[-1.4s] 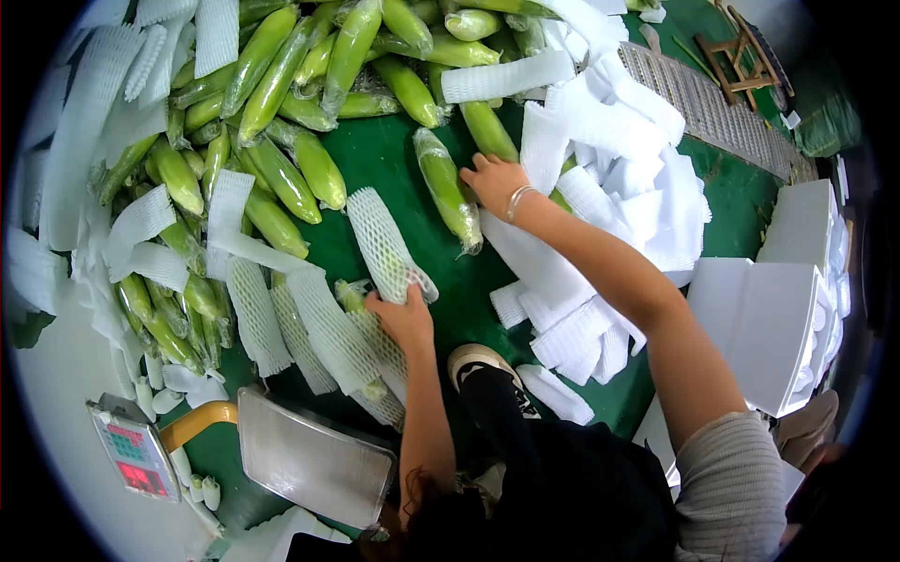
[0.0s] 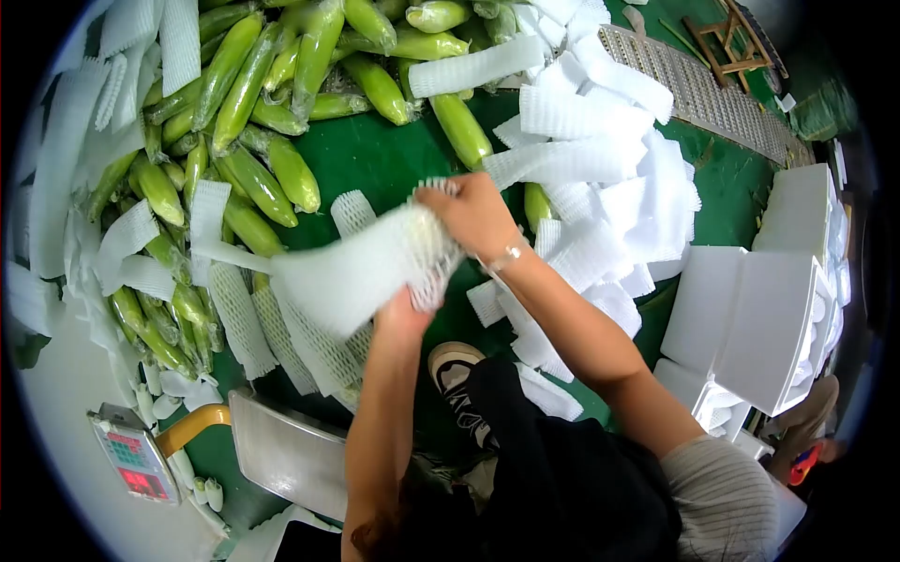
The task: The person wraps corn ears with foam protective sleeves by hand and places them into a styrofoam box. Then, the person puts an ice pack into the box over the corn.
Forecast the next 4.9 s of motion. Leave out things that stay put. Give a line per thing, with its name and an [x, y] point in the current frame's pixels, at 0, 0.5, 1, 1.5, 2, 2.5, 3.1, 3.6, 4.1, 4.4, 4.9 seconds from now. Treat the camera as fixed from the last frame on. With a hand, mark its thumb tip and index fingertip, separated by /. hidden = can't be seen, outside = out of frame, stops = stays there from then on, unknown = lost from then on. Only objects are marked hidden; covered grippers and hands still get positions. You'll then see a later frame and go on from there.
plastic-wrapped corn ear: [427, 239] [394, 205] [308, 271] [321, 273] stops
white foam net sleeve: [368, 267] [394, 203] [308, 271] [321, 273] stops
plastic-wrapped corn ear: [461, 131] [461, 131] [461, 131] [461, 131] [432, 269] [418, 210] [282, 277] [265, 304] stops
white foam net sleeve: hidden [509, 258] [472, 273] [459, 129] [387, 311] [417, 208] [282, 277] [265, 304] stops
plastic-wrapped corn ear: [537, 205] [537, 205] [537, 205] [537, 205] [537, 205] [537, 205] [537, 205] [537, 205] [529, 198] [408, 265] [394, 206]
white foam net sleeve: hidden hidden hidden [522, 184] [522, 184] [522, 184] [496, 297] [586, 222] [490, 309] [437, 282] [428, 186]
left hand: [395, 250]/[417, 245] [374, 208]/[389, 202] [362, 249]/[336, 229] [435, 116]/[431, 121] [411, 268]/[431, 262] [387, 209]/[400, 205] [311, 277]/[278, 257] [527, 185]/[533, 202] [521, 228]/[524, 241] [431, 259]/[430, 255] [442, 249]/[443, 246]
right hand: [425, 201]/[442, 219] [428, 218]/[434, 239] [459, 218]/[450, 190] [486, 107]/[489, 116] [448, 226]/[458, 235] [435, 238]/[436, 240] [495, 263]/[492, 237] [573, 191]/[555, 198] [529, 248]/[550, 247] [430, 221]/[440, 225] [437, 228]/[457, 202]

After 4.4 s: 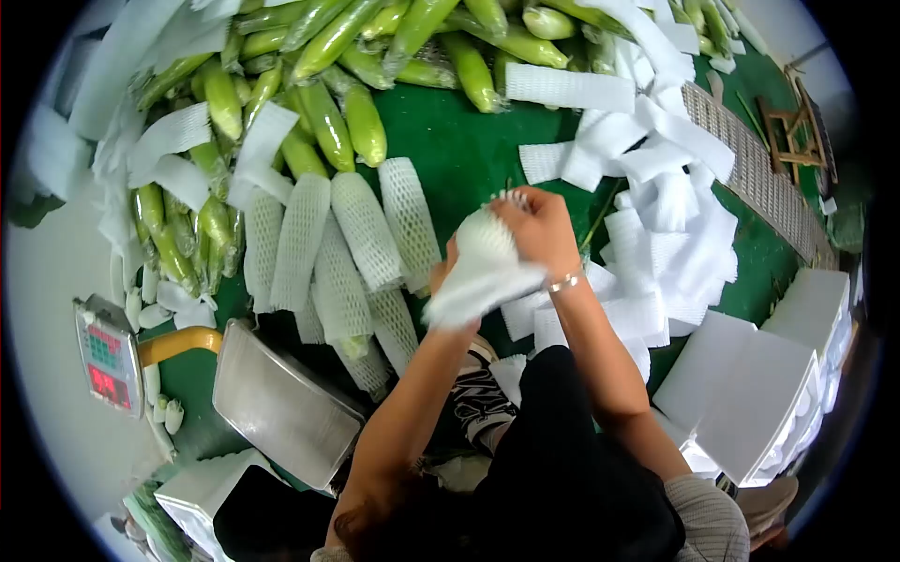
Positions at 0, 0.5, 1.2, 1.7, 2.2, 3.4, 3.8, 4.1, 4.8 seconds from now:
plastic-wrapped corn ear: [366, 229] [366, 229] [366, 229] [366, 229] [366, 229] [366, 229] [366, 229] [353, 215] [357, 277]
white foam net sleeve: [366, 229] [366, 229] [366, 229] [366, 229] [366, 229] [366, 229] [366, 229] [353, 215] [358, 283]
plastic-wrapped corn ear: [300, 242] [300, 242] [300, 242] [300, 242] [300, 242] [300, 242] [300, 242] [300, 225] [318, 288]
white foam net sleeve: [300, 242] [300, 242] [300, 242] [300, 242] [300, 242] [300, 242] [300, 242] [300, 225] [318, 292]
plastic-wrapped corn ear: [484, 242] [487, 179] hidden hidden hidden [472, 246] stops
white foam net sleeve: [482, 270] [496, 178] hidden hidden hidden [472, 251] stops
small white styrofoam box: hidden hidden outside outside outside [226, 501] [247, 460] [239, 446] [239, 446]
left hand: [485, 246]/[482, 243] [493, 241]/[494, 239] outside outside outside [264, 553]/[241, 549] [256, 459]/[224, 454] [297, 264]/[265, 244] [311, 284]/[321, 277]
right hand: [502, 210]/[507, 217] [496, 219]/[519, 202] [297, 379]/[284, 355] [238, 358]/[222, 331] [267, 245]/[261, 213] [503, 358]/[508, 345] [498, 322]/[497, 301] [353, 254]/[368, 206] [344, 297]/[338, 284]

